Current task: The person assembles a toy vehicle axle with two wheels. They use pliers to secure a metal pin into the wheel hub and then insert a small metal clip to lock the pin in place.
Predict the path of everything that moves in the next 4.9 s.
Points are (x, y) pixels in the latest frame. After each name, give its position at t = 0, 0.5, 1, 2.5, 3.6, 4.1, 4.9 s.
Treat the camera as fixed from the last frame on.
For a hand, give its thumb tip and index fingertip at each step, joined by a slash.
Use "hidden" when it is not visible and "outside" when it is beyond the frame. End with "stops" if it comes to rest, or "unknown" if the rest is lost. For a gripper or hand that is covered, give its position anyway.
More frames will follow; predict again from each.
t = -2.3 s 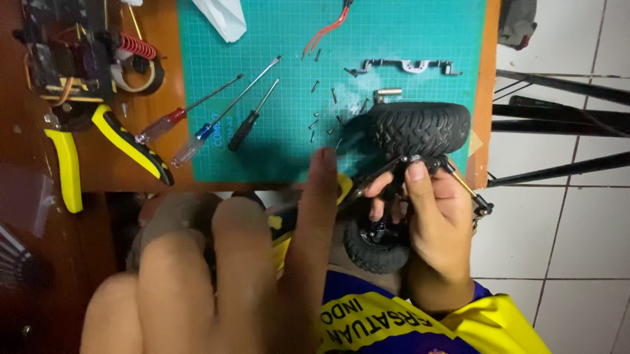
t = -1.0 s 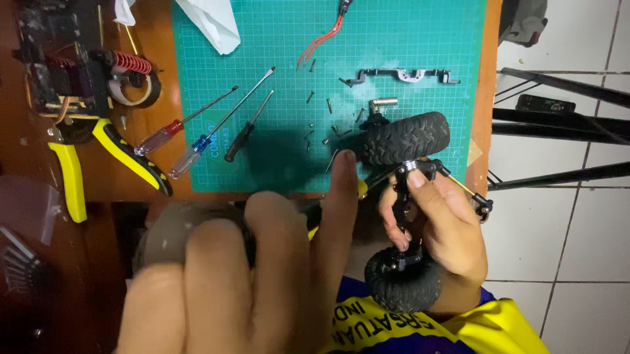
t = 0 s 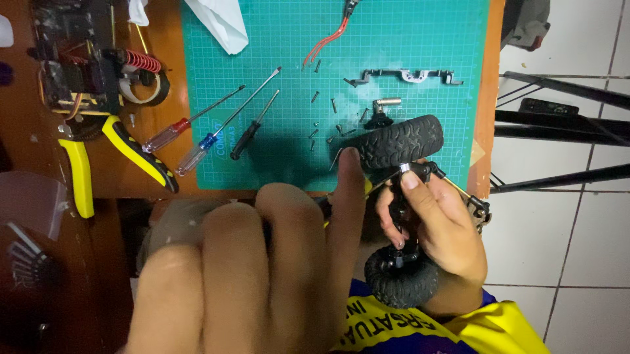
left hand: (296, 217)/(317, 164) (287, 228)/(312, 179) (297, 207)/(308, 169) (315, 222)/(288, 210) (291, 223)/(330, 171) (306, 217)/(299, 188) (292, 200)/(324, 160)

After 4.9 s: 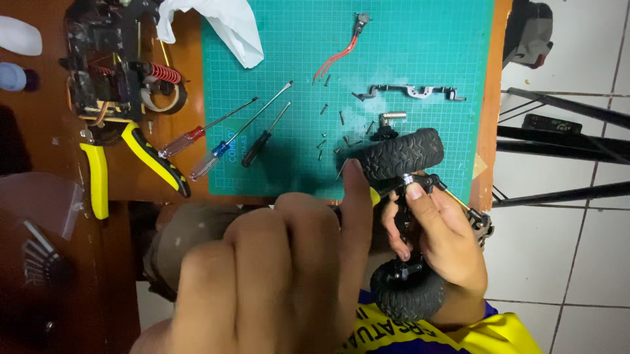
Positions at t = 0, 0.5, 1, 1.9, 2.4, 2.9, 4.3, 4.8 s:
yellow-handled wire stripper pliers: (374, 197) (375, 199) (383, 201) (355, 212) (353, 213) (359, 212) (377, 200) (371, 194)
left hand: (302, 205)/(332, 169) (299, 219)/(338, 170) (276, 216)/(350, 182) (302, 243)/(313, 211) (268, 215)/(360, 184) (277, 216)/(361, 182) (308, 221)/(330, 175) (298, 208)/(322, 170)
right hand: (417, 187)/(393, 204) (416, 186)/(393, 205) (416, 185)/(395, 221) (421, 184)/(397, 209) (416, 188)/(395, 212) (414, 189)/(391, 220) (419, 184)/(394, 219) (419, 185)/(395, 201)

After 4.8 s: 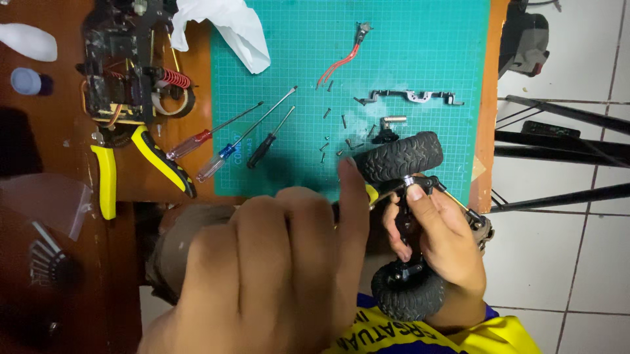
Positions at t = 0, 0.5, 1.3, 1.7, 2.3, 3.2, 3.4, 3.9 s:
toy axle with two black wheels: (405, 218) (405, 219) (404, 222) (406, 223) (397, 240) (436, 211) (466, 212) (494, 184)
yellow-handled wire stripper pliers: (371, 194) (372, 195) (374, 196) (370, 193) (350, 203) (266, 108) (267, 101) (261, 108)
left hand: (300, 207)/(323, 170) (294, 213)/(325, 168) (305, 201)/(323, 172) (319, 204)/(320, 173) (276, 199)/(287, 160) (272, 152)/(184, 99) (274, 138)/(184, 93) (355, 169)/(356, 164)
right hand: (418, 188)/(394, 204) (417, 190)/(393, 204) (414, 189)/(392, 212) (414, 190)/(393, 215) (400, 213)/(384, 225) (468, 185)/(433, 180) (512, 190)/(473, 180) (557, 158)/(499, 155)

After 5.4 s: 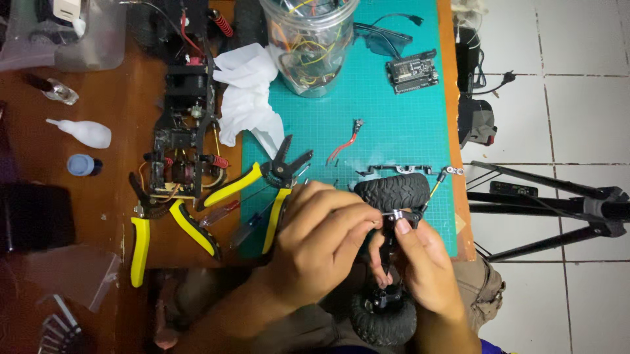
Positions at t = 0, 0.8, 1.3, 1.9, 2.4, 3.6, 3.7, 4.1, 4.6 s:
thin L-shaped metal pin: (387, 213) (373, 219) (372, 218) (365, 222) (364, 222) (368, 226) stops
left hand: (370, 217)/(370, 211) (361, 224)/(360, 215) (350, 234)/(359, 218) (353, 225)/(346, 227) (352, 224)/(347, 236) (353, 226)/(358, 236) (350, 225)/(356, 232) (357, 236)/(359, 229) (359, 232)/(352, 227)
right hand: (404, 222)/(378, 231) (394, 223)/(370, 239) (391, 223)/(369, 239) (386, 224)/(371, 248) (383, 226)/(368, 241) (392, 229)/(377, 248) (390, 230)/(374, 249) (392, 232)/(374, 246) (409, 217)/(375, 224)

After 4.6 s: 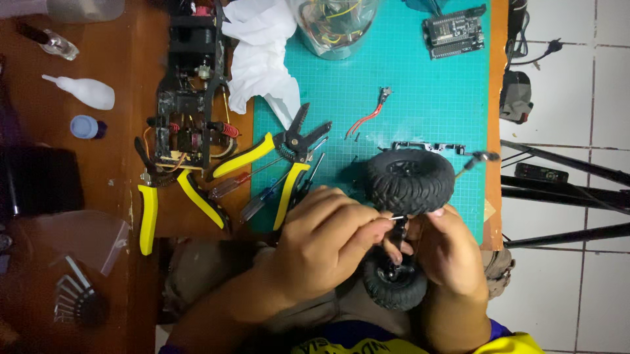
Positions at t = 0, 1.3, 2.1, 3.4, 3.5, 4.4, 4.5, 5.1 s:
toy axle with two black wheels: (402, 226) (404, 225) (408, 225) (406, 224) (406, 224) (406, 221) (404, 231) (412, 235)
thin L-shaped metal pin: (397, 217) (395, 206) (396, 214) (385, 208) (384, 206) (377, 201) (378, 202) (386, 208)
left hand: (385, 222)/(378, 217) (394, 220)/(388, 200) (379, 231)/(375, 225) (381, 228)/(372, 220) (380, 226)/(372, 216) (367, 200)/(363, 220) (371, 199)/(374, 218) (379, 218)/(376, 205)
right hand: (436, 203)/(395, 207) (417, 202)/(391, 213) (401, 211)/(393, 239) (416, 212)/(395, 205) (416, 211)/(396, 203) (411, 210)/(392, 213) (408, 215)/(393, 215) (432, 212)/(402, 223)

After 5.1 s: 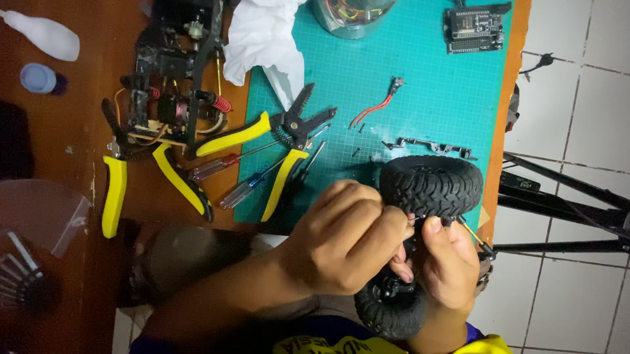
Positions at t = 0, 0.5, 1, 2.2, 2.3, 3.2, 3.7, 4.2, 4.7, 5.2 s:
toy axle with two black wheels: (415, 241) (412, 242) (414, 240) (409, 237) (408, 237) (407, 235) (408, 231) (409, 235) stops
thin L-shaped metal pin: (412, 220) (416, 220) (420, 220) (402, 225) stops
left hand: (403, 230)/(402, 216) (420, 244)/(403, 217) (420, 248)/(408, 221) (389, 247)/(375, 243) (389, 249)/(376, 244) (391, 253)/(384, 239) (396, 233)/(379, 237) (390, 251)/(379, 241) (392, 233)/(394, 232) (395, 240)/(385, 233)
right hand: (440, 220)/(405, 227) (435, 223)/(403, 228) (430, 223)/(402, 227) (417, 231)/(396, 227) (417, 228)/(397, 227) (415, 227)/(398, 224) (413, 225)/(398, 223) (416, 228)/(400, 228) (419, 223)/(401, 224) (424, 227)/(402, 228)

